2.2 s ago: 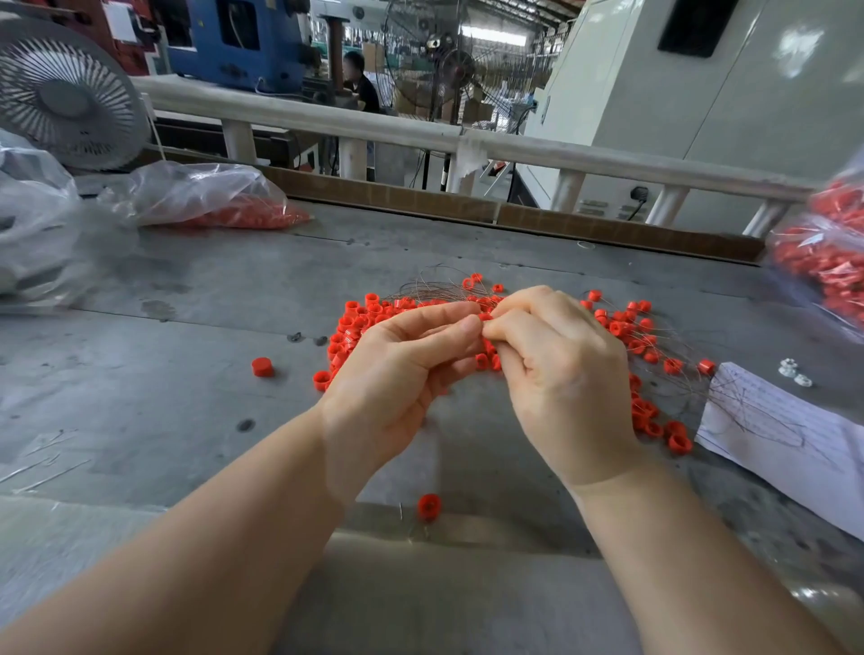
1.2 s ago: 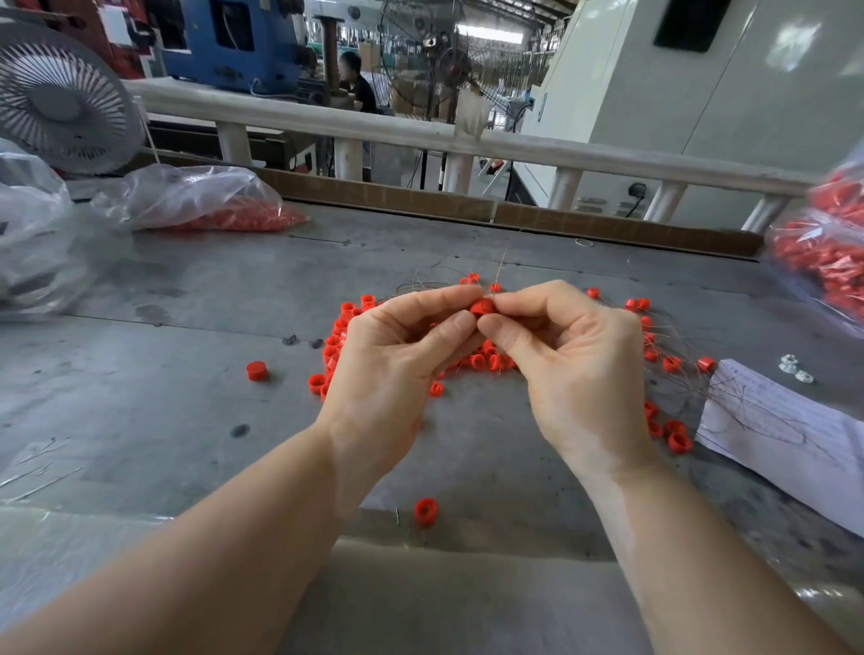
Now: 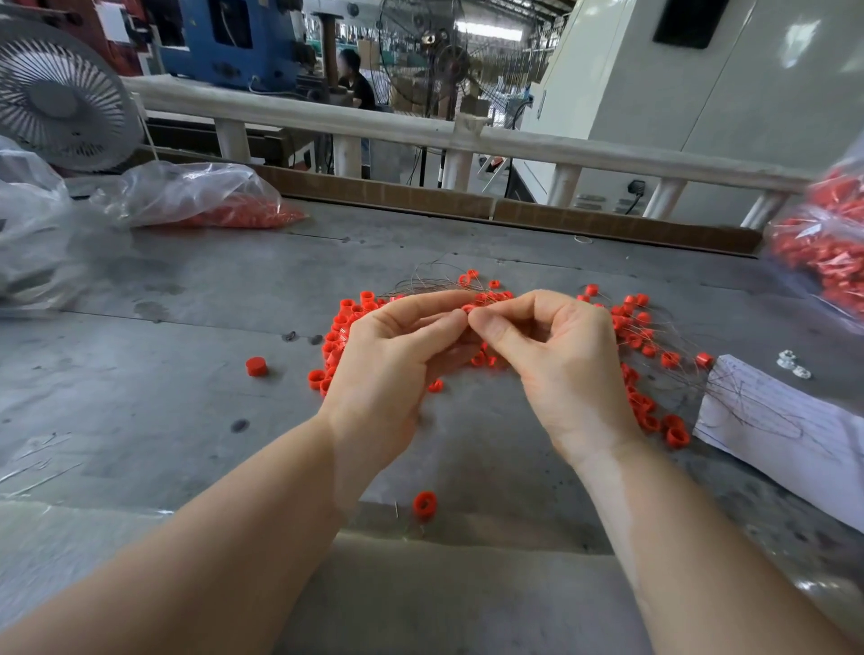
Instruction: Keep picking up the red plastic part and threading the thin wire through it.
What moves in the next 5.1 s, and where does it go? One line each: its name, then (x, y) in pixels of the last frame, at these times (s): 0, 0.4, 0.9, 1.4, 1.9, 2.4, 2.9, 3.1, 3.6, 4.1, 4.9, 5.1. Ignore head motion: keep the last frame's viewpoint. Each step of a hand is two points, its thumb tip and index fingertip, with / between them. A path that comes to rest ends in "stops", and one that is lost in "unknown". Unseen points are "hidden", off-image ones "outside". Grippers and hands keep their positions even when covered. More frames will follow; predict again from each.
red plastic cap: (468, 309) (462, 327) (482, 312) (482, 304) (485, 307) (484, 304) (484, 308) (483, 308) (466, 314) (469, 308) (481, 312) (483, 312)
thin wire: (488, 324) (487, 366) (485, 417) (477, 422) (505, 448) (511, 443) (517, 447) (520, 440) hidden hidden hidden hidden
left hand: (467, 316)/(487, 302) (455, 325)/(468, 312) (480, 322)/(495, 307) (478, 310)/(491, 294) (484, 316)/(492, 304) (483, 313)/(492, 303) (485, 314)/(490, 306) (484, 311)/(489, 306) (465, 323)/(481, 305) (465, 320)/(478, 295) (473, 327)/(492, 301) (475, 325)/(493, 302)
right hand: (466, 309)/(472, 316) (474, 322)/(450, 304) (485, 304)/(479, 307) (486, 301)/(482, 296) (473, 315)/(487, 305) (473, 316)/(485, 302) (470, 323)/(481, 310) (462, 319)/(479, 310) (478, 323)/(480, 297) (457, 315)/(468, 299) (462, 321)/(480, 309) (466, 320)/(483, 311)

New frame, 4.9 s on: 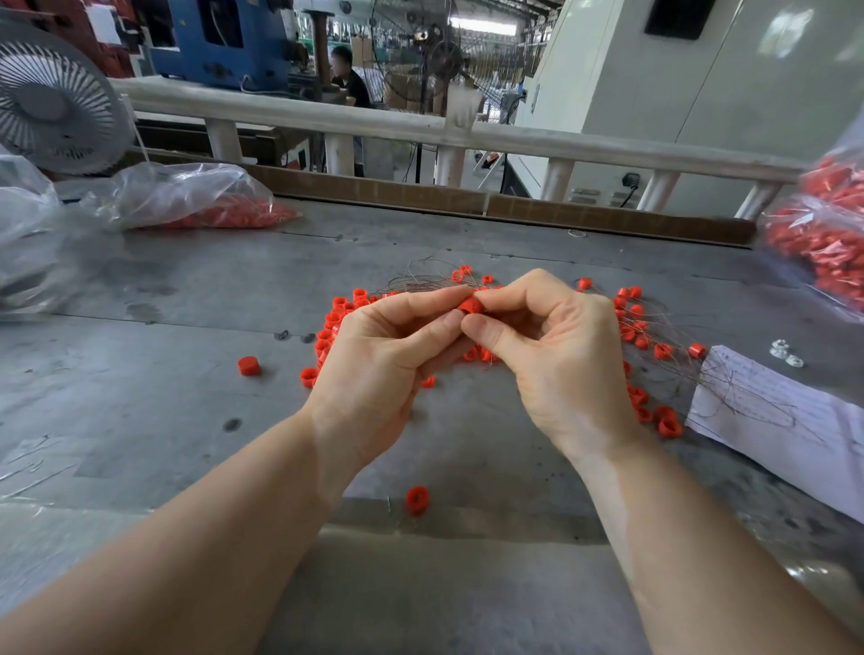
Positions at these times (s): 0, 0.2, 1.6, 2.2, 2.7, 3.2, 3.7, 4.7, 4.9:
red plastic cap: (471, 307) (472, 307) (488, 295) (491, 293) (493, 300) (476, 306) stops
thin wire: hidden hidden hidden (628, 472) (619, 448) (663, 428) hidden hidden hidden
left hand: (463, 322)/(481, 296) (464, 320)/(482, 296) (483, 329)/(496, 288) (497, 329)/(500, 287) (498, 331)/(502, 285) (495, 322)/(501, 293) (492, 324)/(499, 290) (484, 321)/(495, 294) (480, 322)/(491, 298)
right hand: (453, 316)/(469, 304) (456, 315)/(472, 305) (493, 291)/(473, 304) (498, 272)/(492, 324) (490, 280)/(487, 318) (478, 293)/(467, 321) (481, 301)/(464, 316) (478, 300)/(471, 316) (475, 306)/(469, 316)

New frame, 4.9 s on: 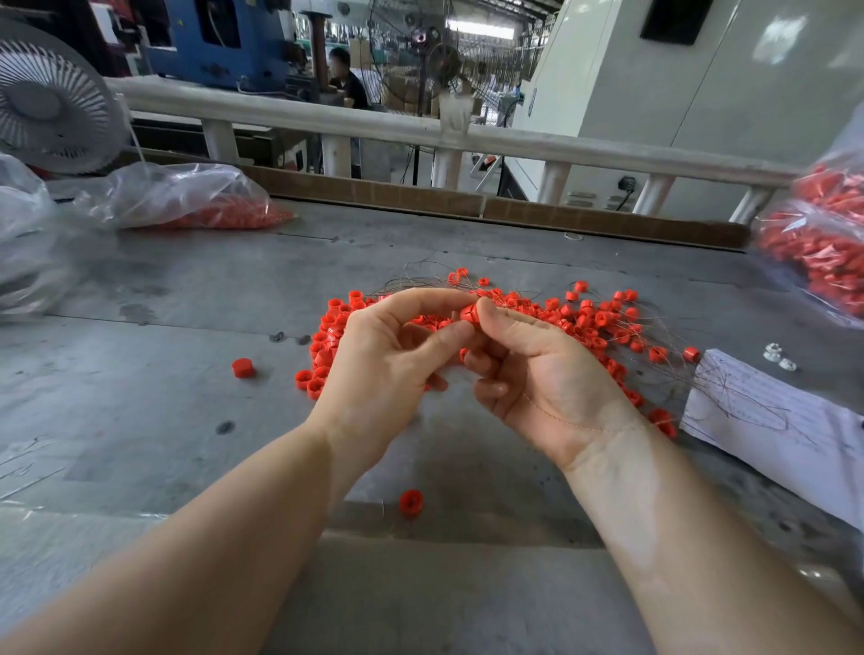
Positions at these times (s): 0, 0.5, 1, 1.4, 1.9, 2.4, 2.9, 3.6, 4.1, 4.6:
red plastic cap: (470, 315) (468, 315) (473, 324) (476, 327) (479, 314) (484, 310) (489, 305) (497, 305) (466, 323) (453, 325)
thin wire: hidden hidden hidden (623, 467) (626, 465) (629, 463) (570, 491) (523, 433) (504, 402) (487, 373)
left hand: (476, 327)/(487, 303) (474, 324)/(484, 302) (474, 330)/(489, 306) (471, 329)/(491, 306) (464, 319)/(475, 307) (470, 323)/(480, 312) (472, 326)/(486, 293) (484, 348)/(498, 291) (472, 329)/(482, 309) (457, 335)/(465, 312)
right hand: (471, 311)/(464, 321) (469, 311)/(462, 318) (476, 320)/(470, 315) (480, 325)/(460, 317) (486, 315)/(470, 304) (492, 310)/(472, 299) (493, 304)/(480, 294) (498, 306)/(482, 299) (472, 317)/(472, 317) (482, 318)/(489, 326)

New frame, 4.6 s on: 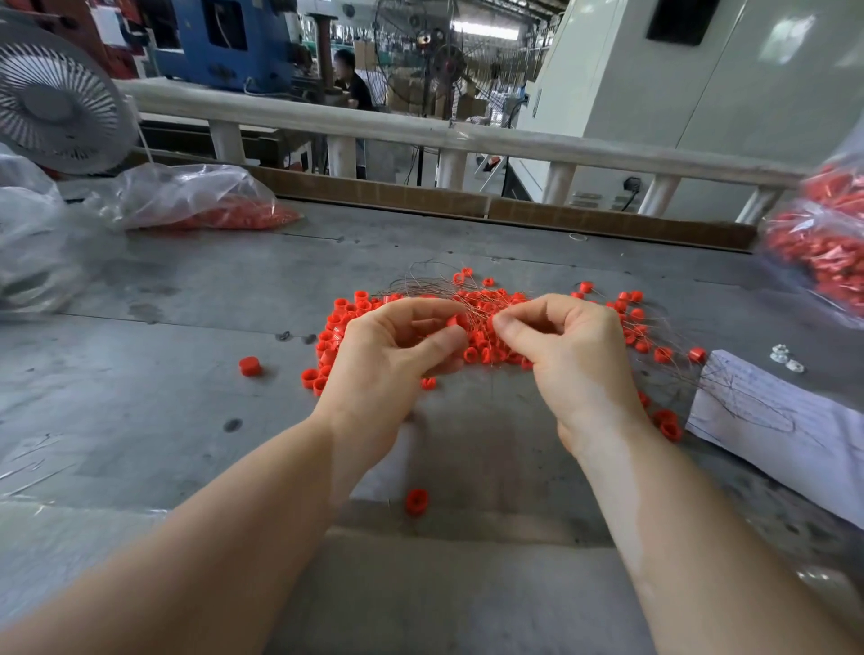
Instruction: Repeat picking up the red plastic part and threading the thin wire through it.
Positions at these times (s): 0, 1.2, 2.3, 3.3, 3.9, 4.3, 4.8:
red plastic cap: (458, 323) (465, 317) (463, 310) (462, 306) (446, 308) (456, 317) (461, 308)
small red plastic insert: hidden (485, 385) (485, 385) (485, 385) (485, 385) (485, 382) (489, 295)
thin wire: (491, 371) (516, 392) (525, 418) (498, 428) (516, 442) (526, 454) (517, 450)
left hand: (461, 333)/(470, 310) (453, 325)/(479, 304) (452, 329)/(474, 299) (453, 326)/(470, 296) (440, 322)/(456, 298) (450, 330)/(468, 308) (455, 321)/(473, 300)
right hand: (486, 317)/(493, 324) (467, 318)/(475, 314) (475, 315)/(479, 307) (474, 329)/(469, 324) (489, 359)/(489, 348) (482, 374)/(477, 377) (501, 314)/(493, 294)

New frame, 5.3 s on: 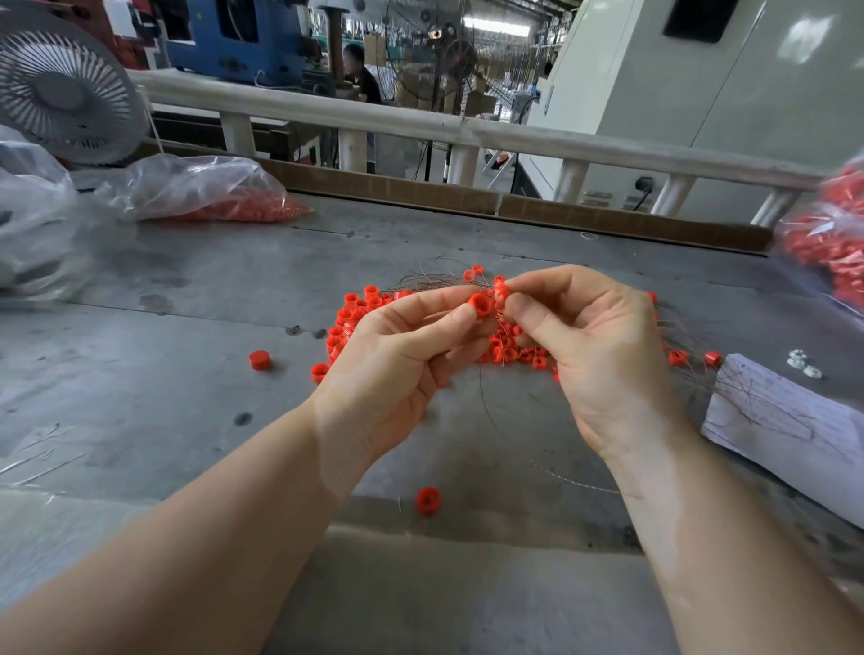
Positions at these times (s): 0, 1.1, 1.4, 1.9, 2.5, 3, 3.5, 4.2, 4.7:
small red plastic insert: (501, 294) (485, 300) (488, 302) (486, 301) (487, 301) (484, 303) (482, 305) hidden hidden
thin wire: (520, 455) (489, 407) (487, 422) (487, 411) (481, 430) (479, 427) (476, 426) (468, 412) (456, 412)
left hand: (474, 316)/(492, 298) (477, 315)/(486, 294) (480, 317)/(487, 294) (481, 315)/(492, 290) (475, 316)/(492, 298) (470, 316)/(489, 302) (467, 316)/(487, 303) (472, 320)/(492, 309) (477, 332)/(501, 317)
right hand: (497, 300)/(506, 288) (483, 310)/(485, 301) (489, 310)/(488, 300) (489, 307)/(489, 298) (492, 309)/(485, 307) (493, 305)/(486, 306) (490, 307)/(483, 307) (482, 324)/(486, 318) (491, 319)/(499, 322)

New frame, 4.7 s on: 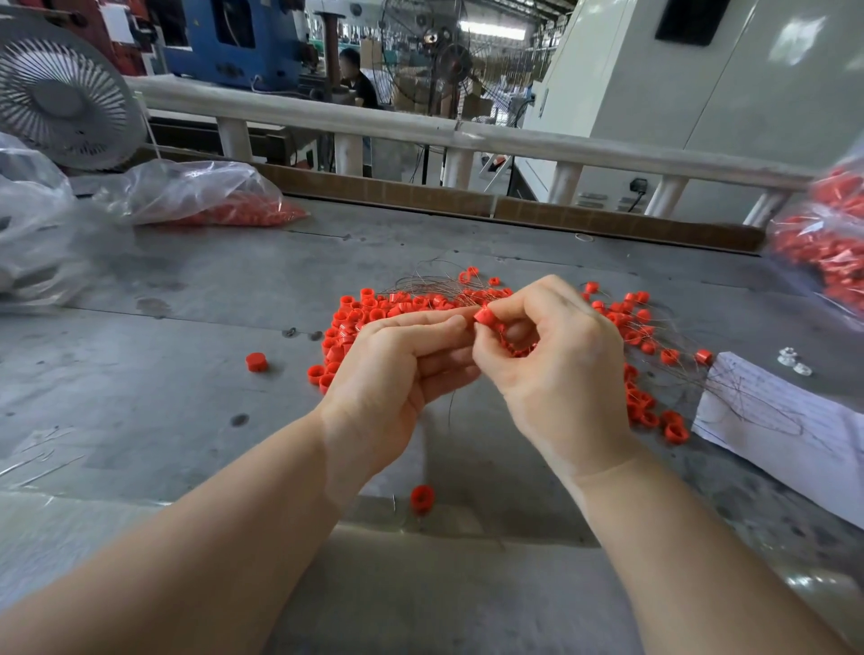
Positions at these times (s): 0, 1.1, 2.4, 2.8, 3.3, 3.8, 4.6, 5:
red plastic cap: (485, 317) (480, 307) (476, 306) (476, 319) (485, 323) (475, 313) (473, 296) (481, 293)
thin wire: (451, 412) (468, 424) (488, 431) (466, 443) (461, 418) hidden hidden hidden
left hand: (470, 333)/(494, 318) (474, 318)/(495, 304) (473, 319)/(492, 298) (468, 322)/(483, 312) (471, 319)/(495, 320) (471, 324)/(477, 306) (470, 310)/(462, 284) (482, 312)/(471, 287)
right hand: (484, 320)/(492, 323) (483, 316)/(483, 308) (490, 306)/(480, 304) (480, 323)/(483, 321) (490, 323)/(499, 329) (487, 321)/(493, 300) (466, 307)/(481, 287) (480, 308)/(487, 290)

